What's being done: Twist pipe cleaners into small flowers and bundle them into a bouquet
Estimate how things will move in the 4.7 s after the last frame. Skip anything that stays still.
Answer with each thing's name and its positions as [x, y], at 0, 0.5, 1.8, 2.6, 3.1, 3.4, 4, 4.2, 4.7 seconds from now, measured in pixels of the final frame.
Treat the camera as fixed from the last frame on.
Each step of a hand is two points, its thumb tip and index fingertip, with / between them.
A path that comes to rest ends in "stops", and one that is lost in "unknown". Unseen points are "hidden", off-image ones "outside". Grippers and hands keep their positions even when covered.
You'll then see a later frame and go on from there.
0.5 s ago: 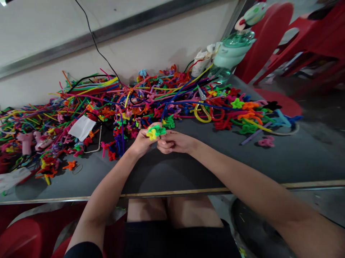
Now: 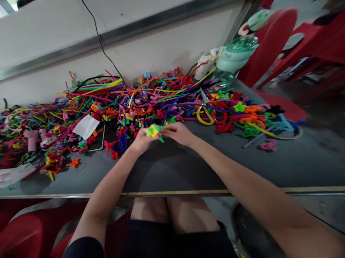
green and yellow pipe-cleaner bouquet: [154, 131] [158, 127] [162, 128] [162, 129] [160, 129] [160, 128] [164, 130] [163, 127] [161, 126]
left hand: [160, 136]/[158, 137] [161, 130]/[159, 135] [155, 133]/[160, 133] [156, 131]/[158, 136] [161, 132]/[157, 128] [160, 131]/[156, 133] [164, 133]/[162, 132] [163, 131]/[161, 131] [160, 129]/[161, 134]
right hand: [161, 132]/[163, 138] [180, 117]/[179, 119] [162, 132]/[164, 132] [163, 130]/[162, 129] [164, 129]/[160, 134] [164, 129]/[163, 134] [162, 131]/[165, 134] [160, 132]/[162, 130] [160, 130]/[165, 128]

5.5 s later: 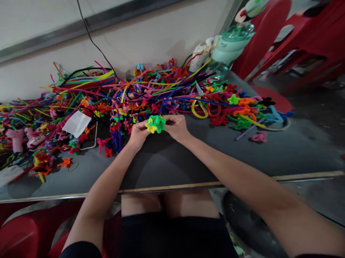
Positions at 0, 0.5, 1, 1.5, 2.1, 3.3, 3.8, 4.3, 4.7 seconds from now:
green and yellow pipe-cleaner bouquet: [156, 125] [159, 126] [161, 118] [160, 119] [160, 119] [173, 105] [169, 106] [168, 107] [159, 120]
left hand: [156, 129]/[154, 129] [160, 133]/[158, 132] [158, 125]/[158, 128] [160, 126]/[160, 133] [163, 129]/[166, 136] [140, 121]/[137, 118] [145, 124]/[143, 125] [137, 120]/[137, 120] [143, 126]/[146, 130]
right hand: [157, 127]/[160, 126] [158, 134]/[159, 133] [157, 124]/[159, 124] [162, 127]/[161, 129] [156, 124]/[159, 125] [169, 108]/[167, 111] [165, 110]/[163, 112] [165, 110]/[164, 114] [156, 125]/[155, 127]

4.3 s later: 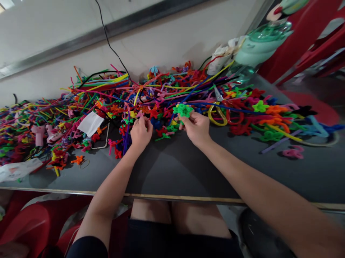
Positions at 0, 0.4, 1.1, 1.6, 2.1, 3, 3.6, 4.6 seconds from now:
green and yellow pipe-cleaner bouquet: [183, 111] [172, 124] [170, 128] [179, 115] [173, 122] [169, 130] [171, 120] [165, 124]
red pipe-cleaner flower: hidden [154, 121] [158, 124] [162, 124] [163, 125] [159, 132] [168, 125] [162, 129]
left hand: [148, 122]/[148, 122] [154, 129]/[157, 133] [163, 133]/[161, 139] [165, 130]/[167, 136] [164, 129]/[166, 135] [160, 134]/[159, 139] [170, 128]/[169, 130] [166, 128]/[164, 131]
right hand: [178, 114]/[177, 118] [168, 129]/[166, 131] [169, 130]/[166, 129] [173, 120]/[172, 119] [169, 126]/[168, 125] [168, 131]/[167, 132] [170, 127]/[171, 134] [164, 132]/[165, 136]

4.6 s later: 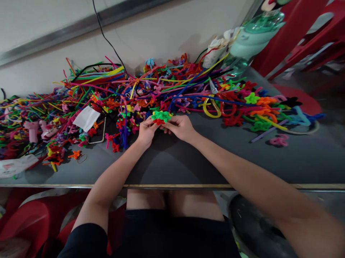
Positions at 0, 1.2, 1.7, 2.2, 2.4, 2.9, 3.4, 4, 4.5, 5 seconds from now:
green and yellow pipe-cleaner bouquet: [161, 117] [170, 106] [170, 105] [177, 102] [180, 100] [181, 100] [175, 104] [171, 111] [166, 114] [166, 114]
red pipe-cleaner flower: [158, 122] [171, 109] [171, 107] [177, 104] [180, 104] [181, 103] [174, 109] [172, 116] [165, 120] [170, 114]
green pipe-cleaner flower: hidden hidden [163, 124] [163, 124] [163, 124] [168, 124] [156, 116] [161, 113] stops
left hand: [162, 121]/[161, 124] [172, 132]/[177, 131] [181, 150]/[177, 148] [167, 127]/[160, 136] [157, 120]/[157, 118] [161, 127]/[165, 119] [149, 121]/[147, 111] [161, 119]/[153, 111] [161, 120]/[150, 114] [165, 120]/[160, 122]
right hand: [160, 125]/[162, 129] [168, 112]/[168, 117] [169, 110]/[169, 117] [176, 108]/[174, 117] [178, 107]/[177, 113] [179, 106]/[175, 111] [173, 110]/[170, 115] [168, 117]/[164, 120] [165, 119]/[164, 123] [167, 120]/[164, 125]

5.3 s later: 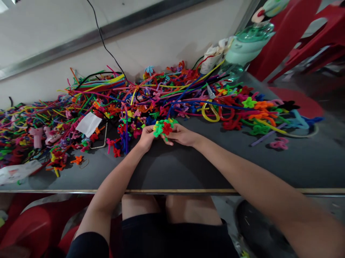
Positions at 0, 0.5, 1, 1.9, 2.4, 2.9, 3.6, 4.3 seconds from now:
green and yellow pipe-cleaner bouquet: [164, 128] [164, 123] [162, 128] [160, 123] [144, 114] [134, 114] [152, 121] [168, 127]
red pipe-cleaner flower: [167, 129] [169, 123] [167, 129] [167, 122] [147, 112] [136, 113] hidden hidden
green pipe-cleaner flower: [158, 129] [159, 124] [159, 128] [158, 123] [140, 113] [131, 114] hidden hidden
left hand: [161, 128]/[159, 134] [168, 131]/[161, 133] [165, 132]/[155, 138] [162, 127]/[155, 134] [150, 117]/[145, 126] [138, 112]/[137, 123] [149, 126]/[148, 132] [159, 133]/[155, 138]
right hand: [165, 134]/[165, 139] [164, 130]/[164, 135] [162, 134]/[163, 135] [163, 128]/[161, 130] [181, 110]/[178, 106] [185, 111]/[178, 111] [188, 102]/[185, 102] [173, 95]/[167, 87]

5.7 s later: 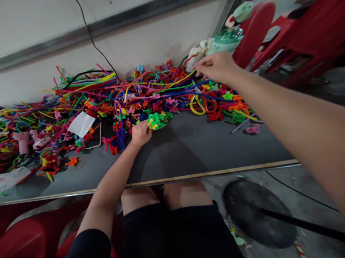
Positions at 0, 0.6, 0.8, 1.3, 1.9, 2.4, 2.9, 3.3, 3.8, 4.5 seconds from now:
green and yellow pipe-cleaner bouquet: [156, 121] [138, 114] [136, 113] [127, 114] [129, 112] [130, 113] [144, 115] [150, 116] [146, 114] [144, 114]
long pink pipe cleaner: hidden hidden hidden hidden hidden hidden [158, 74] [154, 75] [169, 87] [201, 113]
left hand: [149, 128]/[147, 131] [137, 118]/[136, 124] [137, 118]/[138, 121] [132, 112]/[135, 118] [134, 111]/[136, 118] [135, 111]/[136, 119] [145, 119]/[142, 127] [148, 120]/[146, 127] [147, 118]/[143, 126] [143, 118]/[141, 125]
right hand: [197, 66]/[193, 69] [165, 102]/[157, 103] [162, 101]/[158, 102] [155, 107]/[152, 109] [161, 92]/[157, 88] [155, 96]/[157, 98] [178, 74]/[178, 72] [172, 78]/[172, 80] unknown

